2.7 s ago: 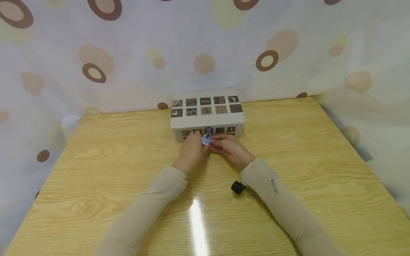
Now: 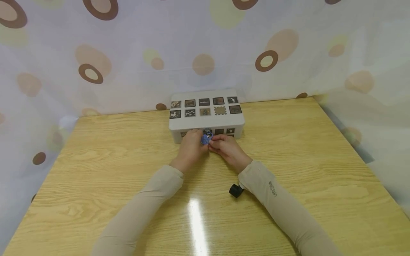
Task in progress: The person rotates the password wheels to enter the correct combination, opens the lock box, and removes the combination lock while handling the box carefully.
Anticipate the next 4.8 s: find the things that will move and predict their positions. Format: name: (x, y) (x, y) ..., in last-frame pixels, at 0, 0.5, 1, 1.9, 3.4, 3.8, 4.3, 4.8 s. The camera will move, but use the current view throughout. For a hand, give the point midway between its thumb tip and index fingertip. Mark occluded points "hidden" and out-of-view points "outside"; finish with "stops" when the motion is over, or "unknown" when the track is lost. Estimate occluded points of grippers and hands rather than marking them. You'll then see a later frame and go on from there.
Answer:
blue combination padlock: (206, 139) (206, 141) (208, 140) (230, 150) (267, 143) stops
left hand: (210, 142) (210, 143) (211, 143) (232, 147) (266, 143) stops
right hand: (215, 141) (215, 142) (217, 140) (237, 145) (272, 138) stops

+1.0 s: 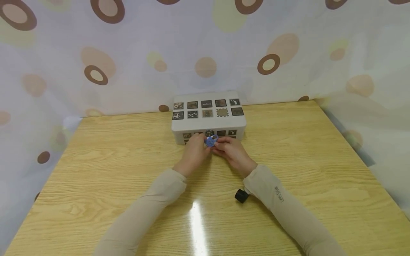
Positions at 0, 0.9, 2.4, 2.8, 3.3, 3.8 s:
blue combination padlock: (210, 142) (232, 151) (269, 144) stops
left hand: (213, 144) (234, 149) (267, 144) stops
right hand: (219, 142) (239, 147) (274, 140) stops

